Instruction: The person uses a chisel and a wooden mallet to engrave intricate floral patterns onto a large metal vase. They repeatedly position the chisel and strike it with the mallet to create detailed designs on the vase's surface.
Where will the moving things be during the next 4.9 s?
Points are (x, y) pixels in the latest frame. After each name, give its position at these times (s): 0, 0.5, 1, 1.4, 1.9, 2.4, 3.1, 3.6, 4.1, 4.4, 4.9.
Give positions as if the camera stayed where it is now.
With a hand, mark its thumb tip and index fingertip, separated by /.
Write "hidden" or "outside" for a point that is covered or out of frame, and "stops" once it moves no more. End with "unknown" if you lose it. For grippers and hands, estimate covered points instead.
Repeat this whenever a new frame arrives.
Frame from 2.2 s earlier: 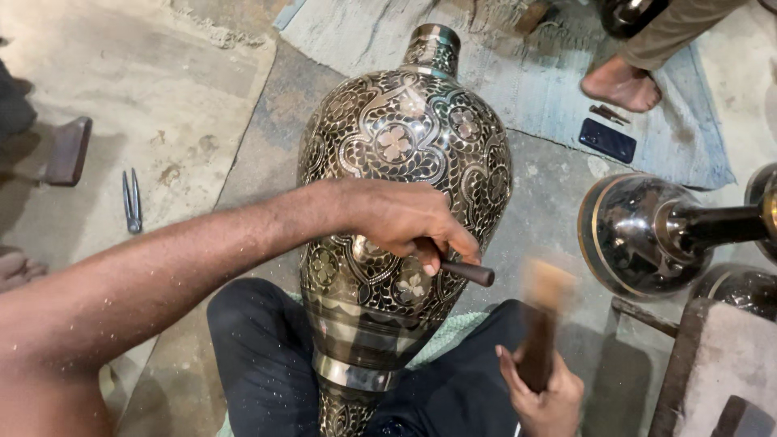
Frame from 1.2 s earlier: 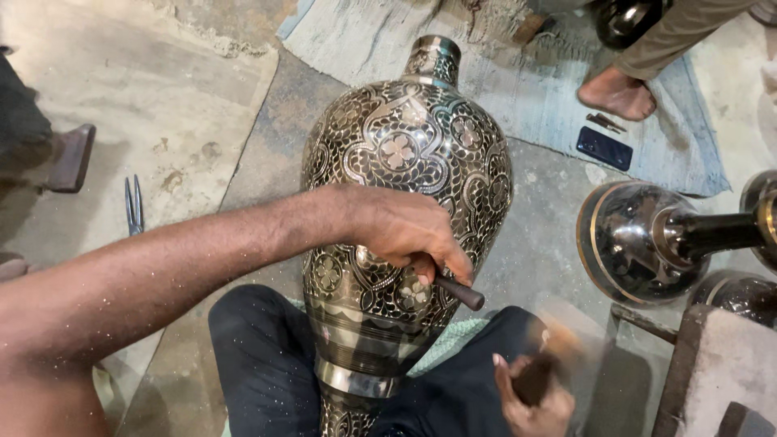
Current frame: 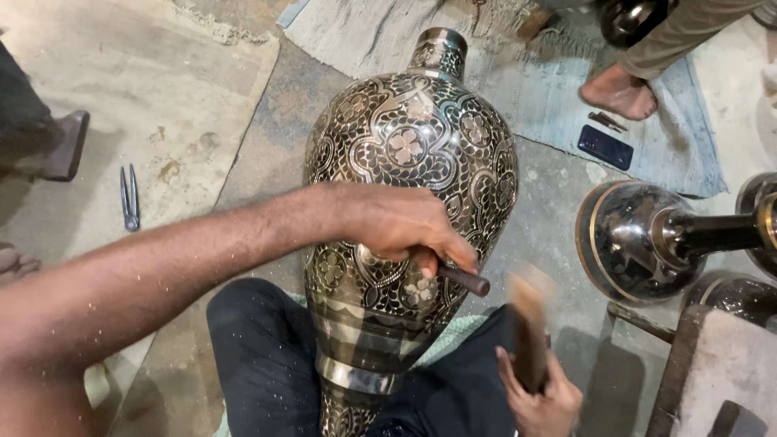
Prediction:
dark metal chisel: (461, 278) (457, 270) (353, 175) (390, 199) (390, 214) (387, 238) (392, 239) (397, 233) (396, 240) (400, 231) (400, 234)
flat wooden mallet stick: (529, 334) (572, 368) (555, 358) (616, 280) (565, 187) (384, 211) (419, 205) (402, 191) (417, 210) (422, 196) (414, 201)
left hand: (442, 275)/(467, 284) (436, 268)/(473, 271) (368, 200)/(348, 157) (411, 211)/(385, 179) (410, 217)/(379, 197) (403, 220)/(384, 207) (409, 220)/(389, 202) (409, 217)/(392, 199) (415, 218)/(401, 202) stops
right hand: (517, 360)/(521, 356) (518, 348)/(536, 354) (505, 365)/(519, 357) (582, 330)/(584, 316) (641, 234)/(653, 191) (511, 186)/(510, 171) (494, 188)/(501, 173) (523, 184)/(535, 178) (515, 189)/(525, 182) (525, 190)/(529, 184) (533, 196)/(535, 182)

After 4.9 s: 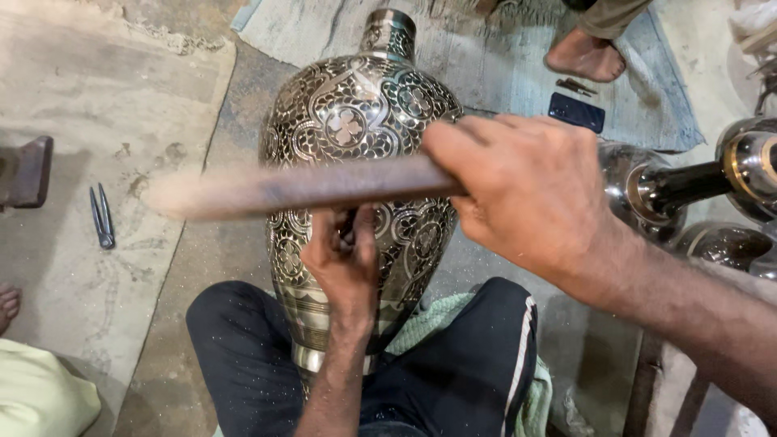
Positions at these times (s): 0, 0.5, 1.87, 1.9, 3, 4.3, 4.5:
dark metal chisel: (346, 222) (355, 203) (392, 182) (392, 180) (409, 189) (420, 206) (417, 208)
flat wooden mallet stick: (334, 185) (381, 168) (483, 111) (490, 144) (510, 170) (509, 217) (505, 222)
left hand: (362, 203)/(345, 190) (369, 204)/(367, 191) (380, 206)/(391, 171) (380, 205)/(392, 171) (403, 212)/(408, 178) (414, 228)/(421, 203) (413, 229)/(427, 202)
right hand: (454, 168)/(451, 153) (484, 173)/(479, 151) (540, 195)/(539, 162) (542, 199)/(540, 167) (537, 221)/(545, 206) (535, 257)/(545, 247) (530, 265)/(542, 253)

